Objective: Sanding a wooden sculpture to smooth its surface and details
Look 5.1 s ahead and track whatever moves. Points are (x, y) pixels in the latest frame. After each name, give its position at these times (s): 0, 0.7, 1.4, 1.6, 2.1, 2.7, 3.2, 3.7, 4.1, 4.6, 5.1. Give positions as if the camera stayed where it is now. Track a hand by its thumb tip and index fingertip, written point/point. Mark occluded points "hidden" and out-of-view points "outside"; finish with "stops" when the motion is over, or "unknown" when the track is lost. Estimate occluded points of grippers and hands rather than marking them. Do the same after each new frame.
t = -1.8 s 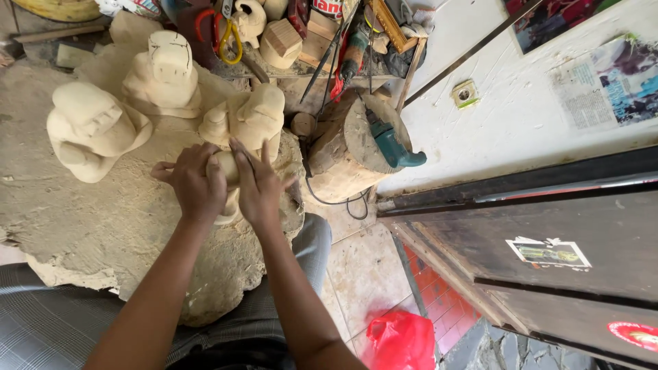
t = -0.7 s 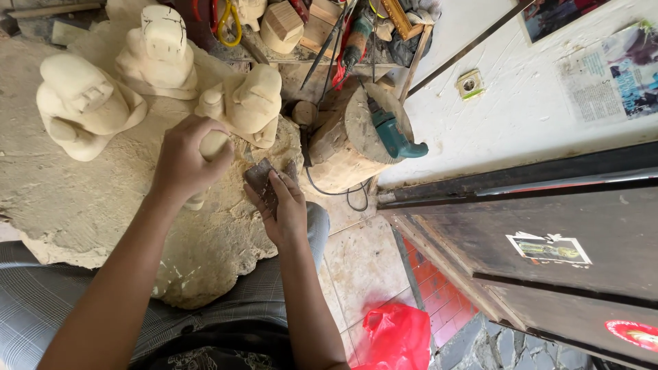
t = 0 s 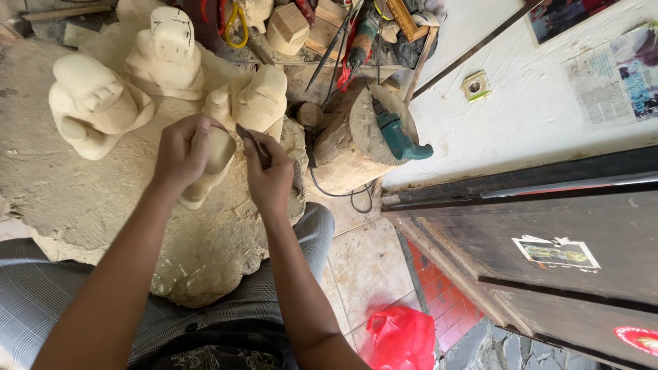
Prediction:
small pale wooden sculpture with smooth head: (211, 164) (212, 169) (211, 162) (208, 161) (201, 161) (200, 159) (199, 155) (179, 150) stops
dark brown folded sandpaper: (252, 142) (226, 154) (232, 158) (238, 164) (234, 161) (257, 132) (173, 72) (194, 62) (165, 9) outside (211, 8)
left hand: (202, 128)/(217, 132) (203, 135)/(210, 134) (204, 135)/(209, 134) (204, 133)/(208, 126) (205, 116)/(167, 76) (212, 142)/(207, 128) (217, 145)/(208, 131) (145, 69)/(103, 45) (153, 89)/(122, 65) (149, 91)/(123, 76) (159, 69)/(151, 43)
right hand: (247, 143)/(248, 137) (237, 162)/(229, 150) (236, 167)/(230, 152) (237, 168)/(234, 155) (232, 169)/(232, 155) (269, 145)/(271, 136) (174, 76)/(177, 67) (201, 62)/(197, 46) (176, 7)/outside outside (211, 7)/outside

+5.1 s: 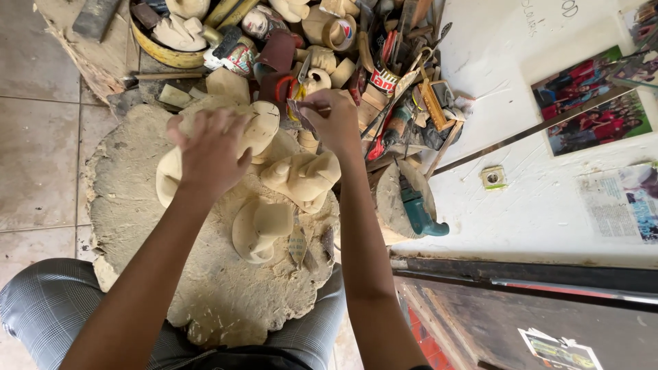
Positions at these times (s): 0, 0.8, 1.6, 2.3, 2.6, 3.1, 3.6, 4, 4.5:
small pale wooden sculpture with smooth head: (262, 230) (262, 230) (262, 230) (262, 230) (262, 230) (269, 227) (275, 222) (280, 221) (284, 228)
dark brown folded sandpaper: (301, 112) (318, 134) (357, 176) (198, 246) (273, 225) (320, 226) (307, 218) (298, 213) (295, 211)
pale wooden sculpture with black lines on its head: (254, 129) (248, 153) (245, 135) (254, 128) stops
left hand: (248, 149)/(245, 127) (249, 178)/(259, 171) (259, 137)/(275, 101) (221, 107)/(239, 73) (262, 190)/(287, 170) (286, 205)/(296, 200) (278, 204)/(289, 204) (275, 207)/(291, 206) (272, 209)/(284, 209)
right hand: (302, 112)/(304, 101) (325, 136)/(320, 125) (366, 182)/(365, 166) (202, 246)/(199, 242) (275, 228)/(273, 215) (323, 222)/(325, 221) (296, 217)/(294, 214) (303, 216)/(292, 219) (306, 216)/(297, 201)

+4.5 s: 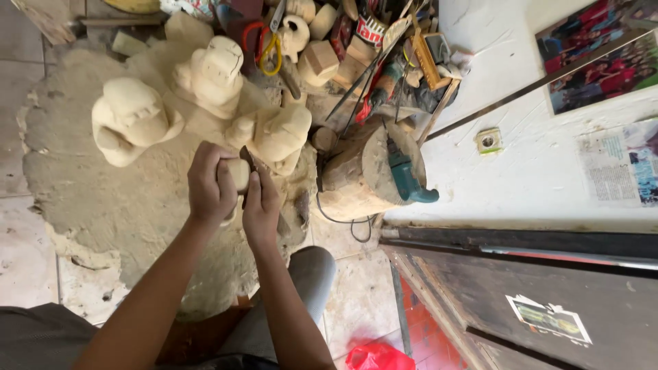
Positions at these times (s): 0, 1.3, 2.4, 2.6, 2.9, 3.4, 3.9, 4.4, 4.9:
small pale wooden sculpture with smooth head: (234, 180) (229, 162) (229, 158) (227, 163) (228, 166) (225, 169) (231, 166) stops
dark brown folded sandpaper: (248, 162) (241, 129) (241, 135) (238, 128) (270, 194) (234, 129) (244, 126) stops
left hand: (219, 158)/(235, 159) (227, 134)/(232, 138) (222, 133)/(231, 138) (221, 135)/(231, 138) (217, 141)/(233, 142) (227, 135)/(230, 141) (235, 143)/(237, 144) (233, 148)/(235, 146) (233, 149)/(238, 145)
right hand: (259, 167)/(251, 152) (245, 130)/(235, 121) (246, 146)/(242, 124) (244, 132)/(236, 120) (282, 189)/(268, 173) (232, 135)/(225, 124) (246, 162)/(243, 138) (249, 166)/(247, 139) (246, 151)/(243, 124)

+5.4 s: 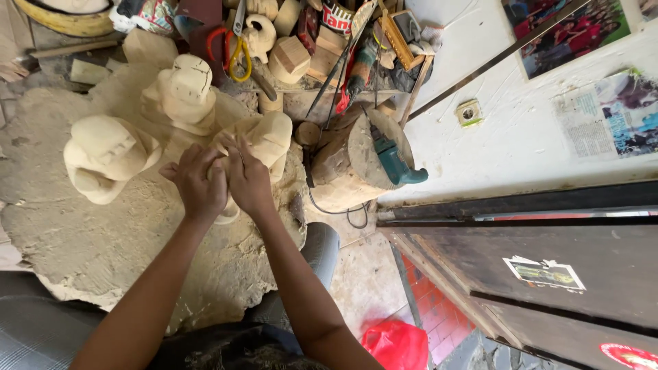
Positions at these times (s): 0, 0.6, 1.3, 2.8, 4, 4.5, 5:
dark brown folded sandpaper: (226, 142) (225, 144) (223, 146) hidden hidden hidden (260, 203)
right hand: (231, 151)/(218, 134) (239, 178)/(227, 155) (233, 155)/(219, 139) (234, 159)/(222, 140) (244, 185)/(235, 162) (239, 170)/(231, 148) (268, 207)/(259, 193)

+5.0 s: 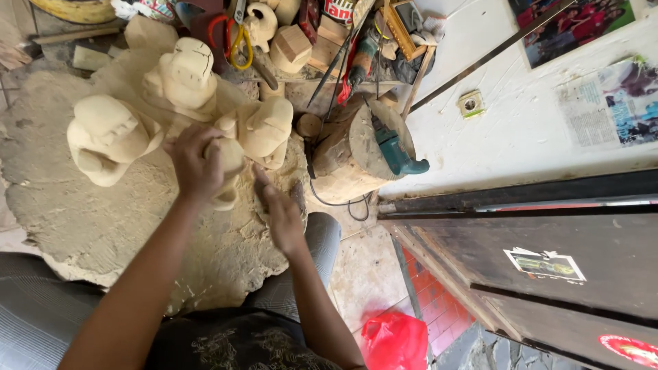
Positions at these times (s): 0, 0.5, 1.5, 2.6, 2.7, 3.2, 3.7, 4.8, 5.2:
small pale wooden sculpture with smooth head: (223, 168) (217, 179) (220, 176) (218, 168) (218, 166) (222, 164) (210, 167) stops
dark brown folded sandpaper: (261, 183) (274, 195) (270, 186) (251, 195) (254, 181) (251, 188) (254, 194) (238, 184) (234, 176)
left hand: (216, 144)/(221, 140) (236, 181)/(238, 156) (228, 161)/(226, 138) (216, 139)/(227, 129) (214, 137)/(225, 127) (215, 134)/(226, 125) (223, 139)/(208, 126) (233, 155)/(209, 139) (219, 144)/(223, 148)
right hand: (269, 186)/(260, 174) (285, 187)/(272, 182) (275, 181)/(270, 177) (243, 196)/(242, 193) (247, 178)/(248, 172) (244, 184)/(246, 179) (247, 194)/(246, 186) (234, 184)/(238, 170) (238, 175)/(238, 163)

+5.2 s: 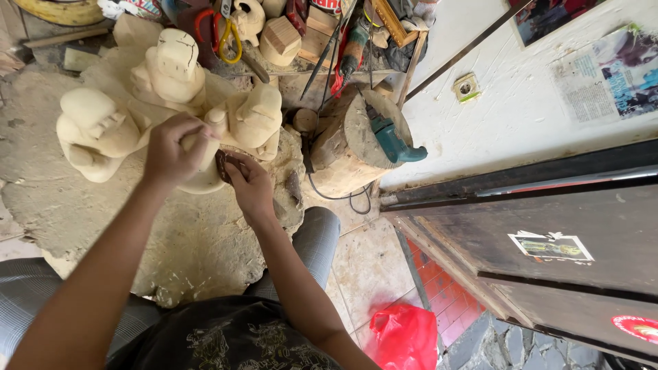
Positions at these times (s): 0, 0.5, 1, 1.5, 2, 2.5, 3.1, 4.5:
right hand: (228, 163)/(229, 151) (217, 161)/(220, 150) (227, 171)/(217, 158) (231, 170)/(219, 157) (228, 162)/(214, 151) (226, 165)/(212, 153) (231, 173)/(216, 159) (223, 154)/(209, 145)

